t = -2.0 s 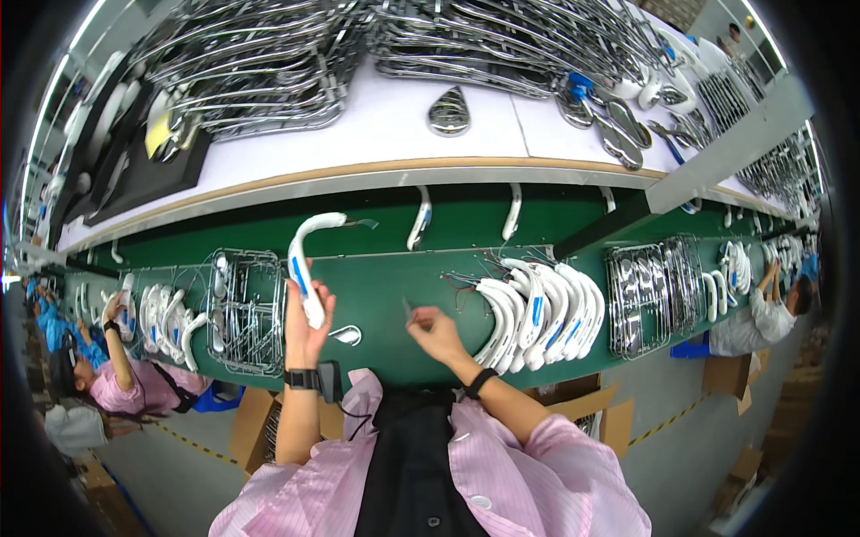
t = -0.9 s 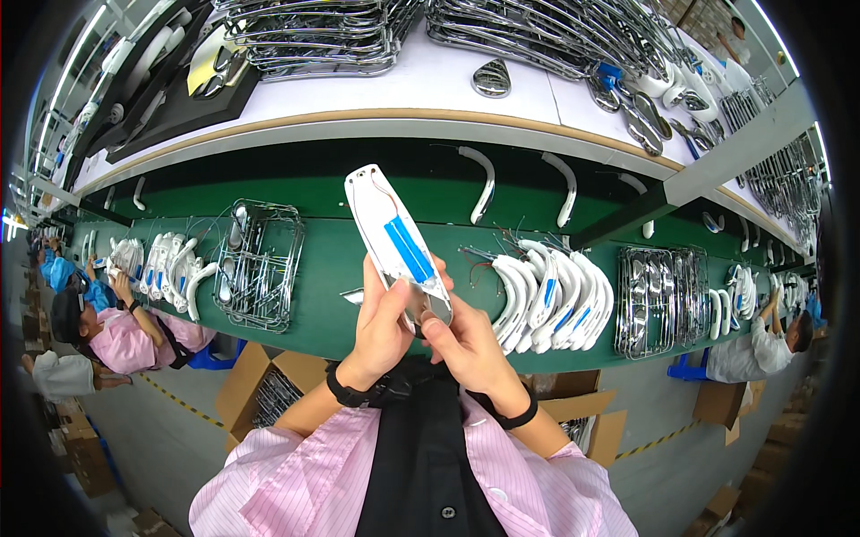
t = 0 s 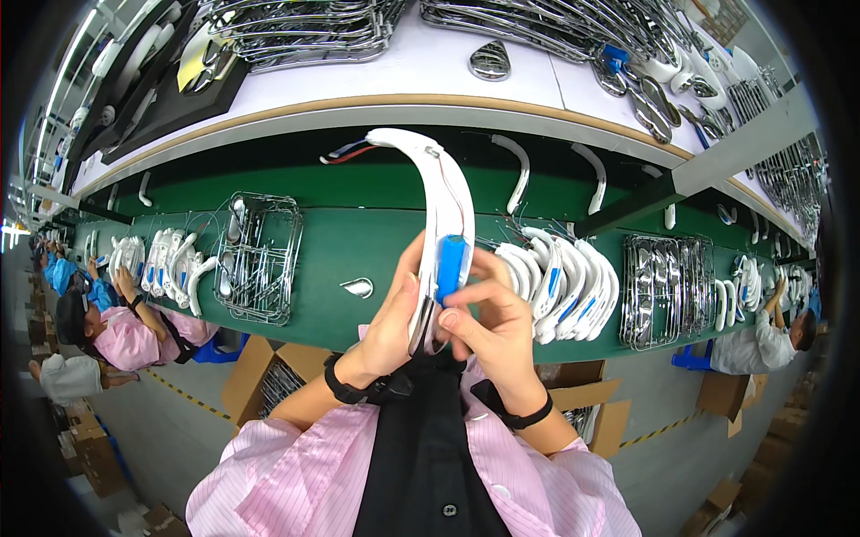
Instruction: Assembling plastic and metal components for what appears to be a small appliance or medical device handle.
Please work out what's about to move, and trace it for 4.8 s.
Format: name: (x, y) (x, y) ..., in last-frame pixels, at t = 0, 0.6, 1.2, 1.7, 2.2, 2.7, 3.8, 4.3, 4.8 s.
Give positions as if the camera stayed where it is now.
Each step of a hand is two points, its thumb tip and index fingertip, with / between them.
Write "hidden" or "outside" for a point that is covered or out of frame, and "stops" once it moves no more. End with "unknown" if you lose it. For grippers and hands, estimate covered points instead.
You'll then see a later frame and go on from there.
white curved handle with blue battery: (447, 222) (459, 190) (474, 174) (499, 159) stops
chrome teardrop cap: (426, 324) (438, 306) hidden hidden hidden hidden hidden hidden hidden
chrome frame with oval covers: hidden hidden (658, 281) (649, 287) (665, 287) (644, 333) (348, 229) (379, 257) (385, 260)
left hand: (402, 271)/(435, 231) (430, 253)/(447, 219) (424, 213)/(420, 178) (408, 193)/(385, 167) (432, 286)/(424, 242) (450, 343)/(471, 289) (308, 253)/(326, 259) (335, 265)/(352, 277) (344, 269)/(361, 281)
right hand: (445, 318)/(451, 306) (448, 293)/(446, 292) (549, 319)/(545, 318) (623, 327)/(652, 321) (655, 316)/(670, 316) (620, 398)/(648, 371) (419, 277)/(418, 266) (416, 287)/(417, 279) (394, 275)/(386, 261)

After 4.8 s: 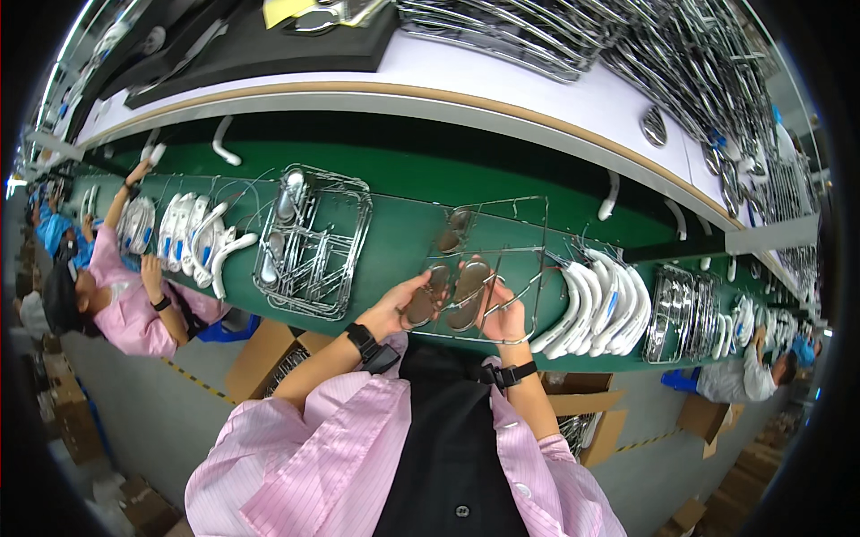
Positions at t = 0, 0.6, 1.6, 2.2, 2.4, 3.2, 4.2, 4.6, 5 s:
chrome frame with oval covers: (484, 268) (468, 240) (315, 234) stops
chrome frame with oval covers: (668, 313) (668, 313) (668, 313) (664, 312) (674, 316) (641, 349) (453, 240) (474, 251) (480, 266)
left hand: (423, 269)/(440, 283) (411, 253)/(427, 262) (269, 241)/(261, 241) (392, 278)/(380, 260) (505, 311)/(506, 293) (570, 346)/(591, 325) (388, 246)/(408, 257) (413, 247)/(430, 263) (424, 257)/(441, 272)
right hand: (489, 284)/(475, 267) (481, 301)/(476, 283) (528, 328)/(531, 317) (635, 343)/(657, 339) (657, 343)/(674, 341) (686, 369)/(699, 340) (516, 304)/(509, 291) (503, 299)/(495, 293) (485, 300)/(493, 286)

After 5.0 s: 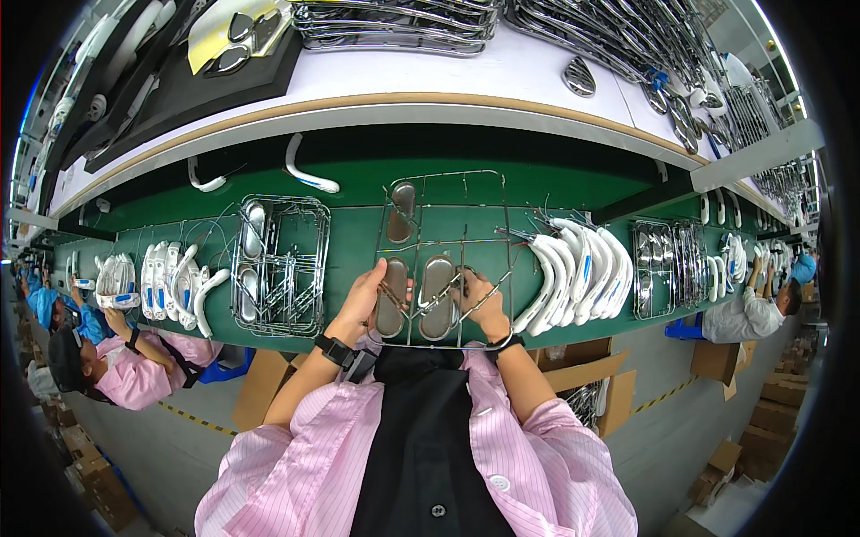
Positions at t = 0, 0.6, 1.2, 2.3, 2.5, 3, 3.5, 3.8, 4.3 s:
chrome frame with oval covers: (443, 258) (445, 248) (434, 249) (268, 253) (277, 258) stops
chrome frame with oval covers: (653, 268) (653, 268) (653, 268) (653, 268) (648, 267) (681, 266) (594, 276) (462, 264) (407, 236)
left hand: (382, 259)/(403, 272) (383, 253)/(404, 264) (355, 247)/(383, 259) (234, 265)/(211, 259) (305, 276)/(284, 260) (591, 285)/(602, 245) (515, 302)/(519, 283) (394, 276)/(416, 287) (347, 258)/(369, 266)
right hand: (457, 290)/(463, 275) (464, 286)/(461, 273) (428, 287)/(422, 279) (635, 299)/(646, 288) (624, 303)/(645, 296) (677, 319)/(689, 301) (668, 272)/(670, 255) (523, 262)/(497, 250) (486, 273)/(479, 263)

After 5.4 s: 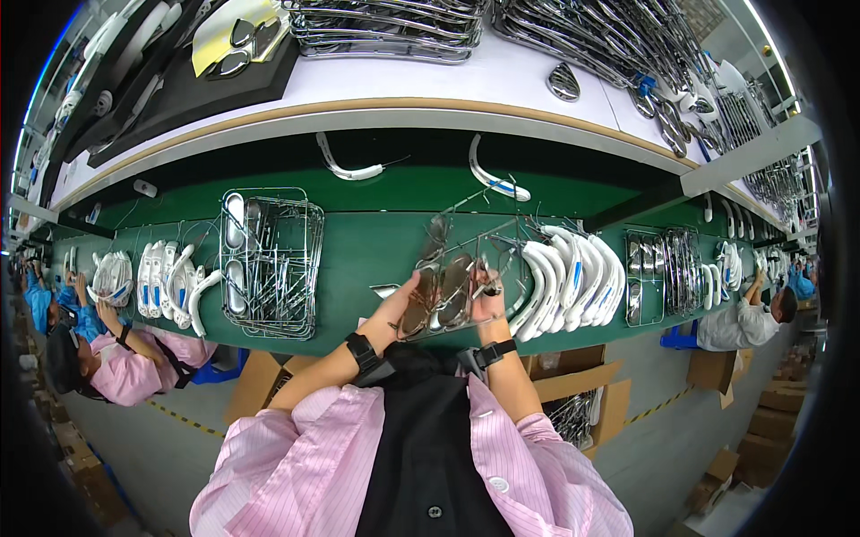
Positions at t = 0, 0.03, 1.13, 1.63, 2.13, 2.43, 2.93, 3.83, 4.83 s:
chrome frame with oval covers: (464, 271) (459, 268) (430, 235) (297, 246) (257, 263) (272, 253) stops
white curved handle with blue battery: (490, 180) (490, 180) (490, 180) (490, 180) (490, 180) (485, 196) (474, 223) (380, 229) (372, 235)
chrome teardrop cap: hidden hidden hidden hidden hidden hidden hidden (471, 262) (417, 294)
left hand: (414, 277)/(434, 286) (411, 273)/(431, 284) (370, 253)/(394, 263) (255, 265)/(268, 279) (217, 273)/(206, 271) (307, 282)/(295, 267) (448, 244)/(459, 244) (362, 235)/(388, 226) (404, 265)/(383, 218)
right hand: (489, 264)/(482, 261) (483, 266)/(476, 262) (450, 305)/(451, 286) (446, 290)/(447, 283) (540, 215)/(545, 207) (551, 197)/(554, 193) (474, 228)/(463, 226) (477, 257)/(476, 243) (426, 308)/(453, 270)

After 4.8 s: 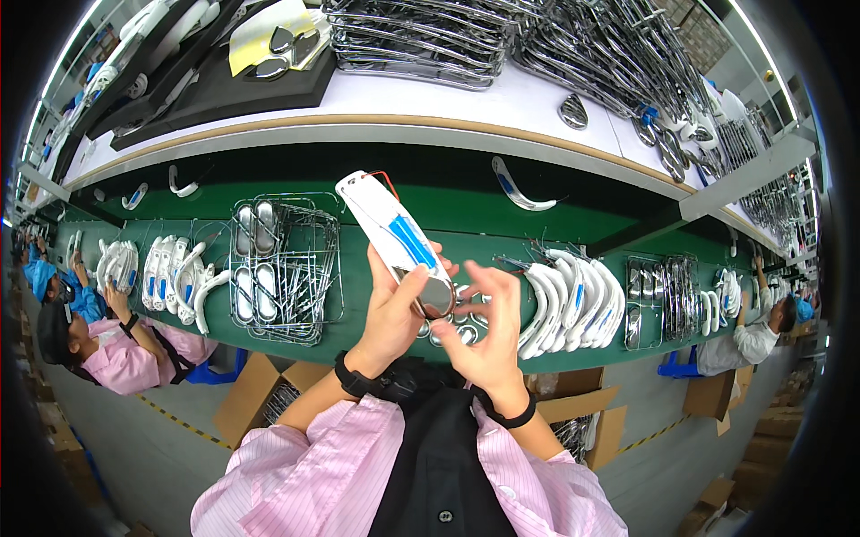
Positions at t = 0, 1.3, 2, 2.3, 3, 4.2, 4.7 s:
white curved handle with blue battery: (396, 238) (541, 187) (526, 182) (520, 179) stops
white curved handle with blue battery: (516, 195) hidden (538, 211) (480, 295) (420, 280) (416, 251) (433, 258)
chrome teardrop cap: (433, 298) (484, 255) hidden hidden hidden hidden hidden
chrome teardrop cap: hidden hidden hidden hidden (524, 268) (477, 306) (484, 318)
left hand: (423, 269)/(403, 226) (483, 217)/(478, 206) (484, 232)/(469, 187) (469, 327)/(469, 317) (389, 285)/(438, 286) (467, 283)/(442, 246) (481, 305)/(454, 238)
right hand: (440, 311)/(468, 276) (499, 239)/(500, 236) (556, 218)/(553, 214) (498, 251)/(497, 249) (514, 278)/(525, 259) (482, 325)/(500, 284) (480, 329)/(468, 326)

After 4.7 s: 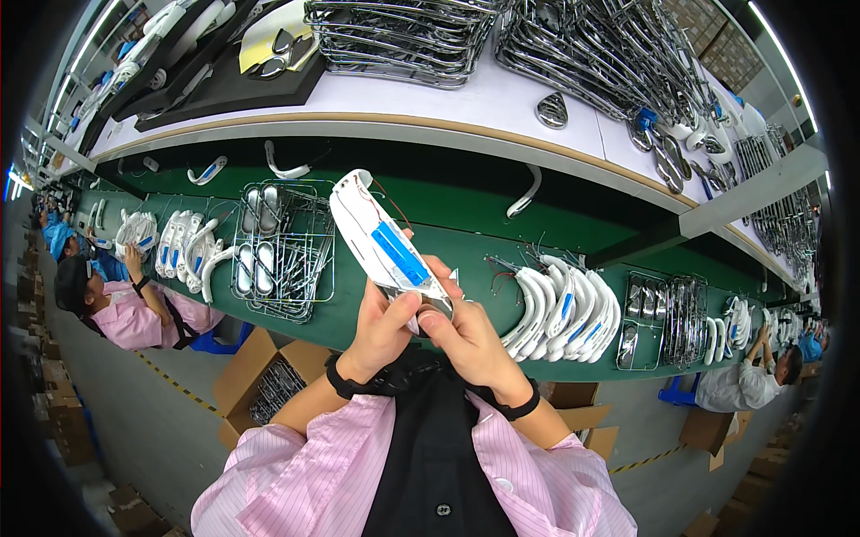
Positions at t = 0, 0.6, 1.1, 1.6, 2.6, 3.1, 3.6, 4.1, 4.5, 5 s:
white curved handle with blue battery: (383, 246) (414, 227) (450, 200) (446, 168) (459, 198) (486, 191) (505, 194) (523, 197) stops
white curved handle with blue battery: (282, 170) (282, 170) (282, 170) (282, 170) (282, 170) (336, 181) (379, 190) (411, 197) (386, 217) (360, 232)
chrome teardrop cap: (427, 309) (428, 318) (431, 316) (434, 290) (449, 290) hidden hidden hidden hidden hidden
chrome teardrop cap: hidden hidden hidden hidden hidden (451, 281) (462, 286) (484, 295) (396, 242) (374, 287)
left hand: (415, 293)/(408, 230) (416, 290)/(433, 242) (424, 267)/(455, 240) (433, 244)/(453, 228) (451, 247)/(466, 234) (365, 221)/(365, 194) (369, 194)/(368, 183) (423, 191)/(424, 194) (355, 214)/(401, 213) (379, 268)/(375, 233)
right hand: (421, 318)/(419, 315) (447, 324)/(459, 326) (439, 308)/(442, 302) (445, 275)/(445, 276) (457, 273)/(466, 250) (475, 217)/(498, 203) (460, 299)/(468, 298) (493, 308)/(483, 294) (399, 281)/(431, 243) (382, 301)/(409, 279)

